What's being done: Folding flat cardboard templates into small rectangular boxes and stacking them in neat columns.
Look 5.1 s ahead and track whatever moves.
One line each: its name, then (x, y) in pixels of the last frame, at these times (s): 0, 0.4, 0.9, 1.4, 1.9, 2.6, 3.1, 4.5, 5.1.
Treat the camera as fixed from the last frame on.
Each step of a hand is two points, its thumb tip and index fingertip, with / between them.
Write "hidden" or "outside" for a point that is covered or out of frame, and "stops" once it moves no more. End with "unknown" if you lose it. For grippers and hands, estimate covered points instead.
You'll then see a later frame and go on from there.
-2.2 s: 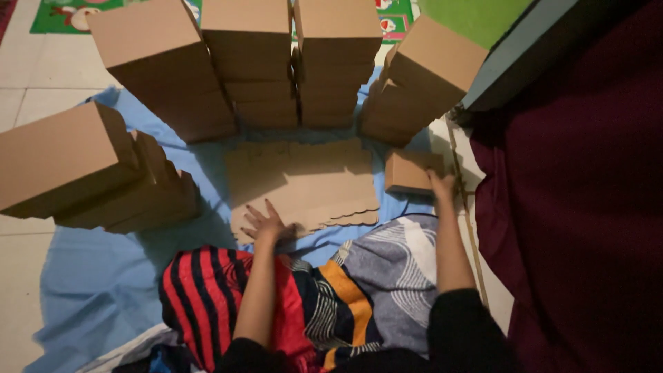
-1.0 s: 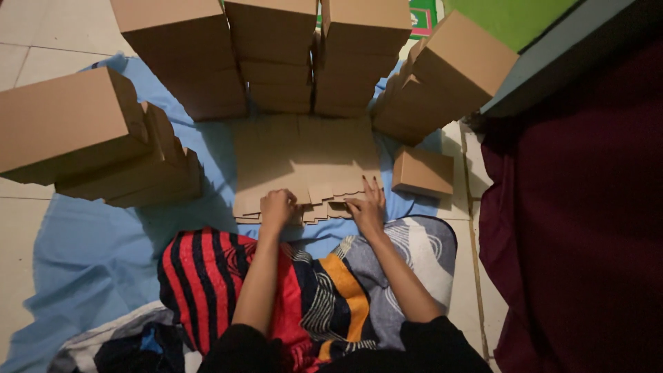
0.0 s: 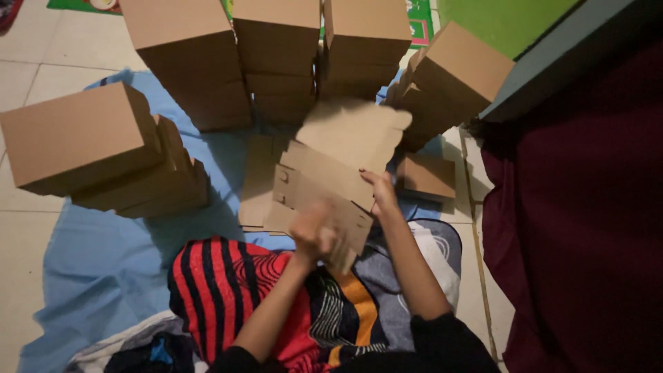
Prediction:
die-cut cardboard box template: (337, 176) (349, 130) (317, 137) (302, 154) (306, 160) (311, 154) (309, 149) (310, 150) (319, 151)
left hand: (335, 223)/(330, 212) (285, 175)/(273, 168) (272, 173)/(274, 170) (283, 182)/(277, 158) (347, 214)/(343, 200) (342, 201)/(339, 195) (336, 193)/(340, 188) (342, 187)/(339, 189) (294, 174)/(290, 167)
right hand: (366, 171)/(369, 165) (410, 136)/(408, 136) (361, 127)/(368, 121) (354, 192)/(357, 187) (354, 197)/(351, 199) (356, 186)/(356, 187) (347, 187)/(348, 188) (344, 192)/(344, 187) (350, 187)/(352, 190)

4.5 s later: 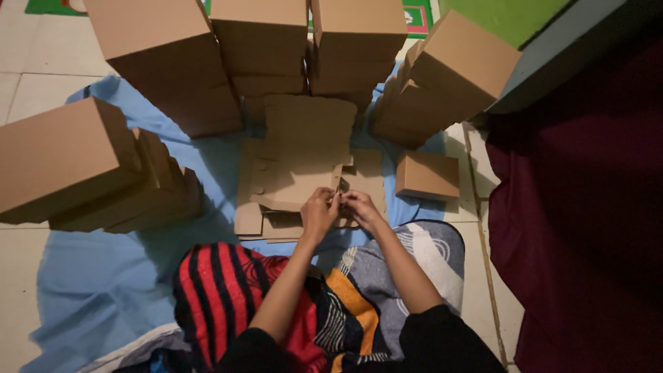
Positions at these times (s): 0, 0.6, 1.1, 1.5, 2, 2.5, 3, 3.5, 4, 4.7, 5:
die-cut cardboard box template: (302, 161) (312, 161) (313, 160) (307, 161) (310, 160) (311, 161) (316, 162) (322, 163) (326, 166) stops
left hand: (338, 197)/(335, 198) (287, 187)/(282, 179) (274, 187)/(266, 185) (337, 249)/(333, 241) (346, 253)/(338, 224) (340, 231)/(333, 216) (323, 225)/(313, 215) (284, 210)/(272, 212) (267, 193)/(259, 204) (281, 207)/(264, 211) (295, 198)/(295, 193)
right hand: (341, 200)/(340, 196) (346, 195)/(348, 198) (351, 188)/(351, 192) (337, 196)/(351, 179) (345, 188)/(352, 175) (340, 198)/(348, 179) (343, 196)/(356, 183) (355, 187)/(357, 187) (359, 182)/(364, 186) (367, 187)/(371, 191) (373, 181)/(377, 189)

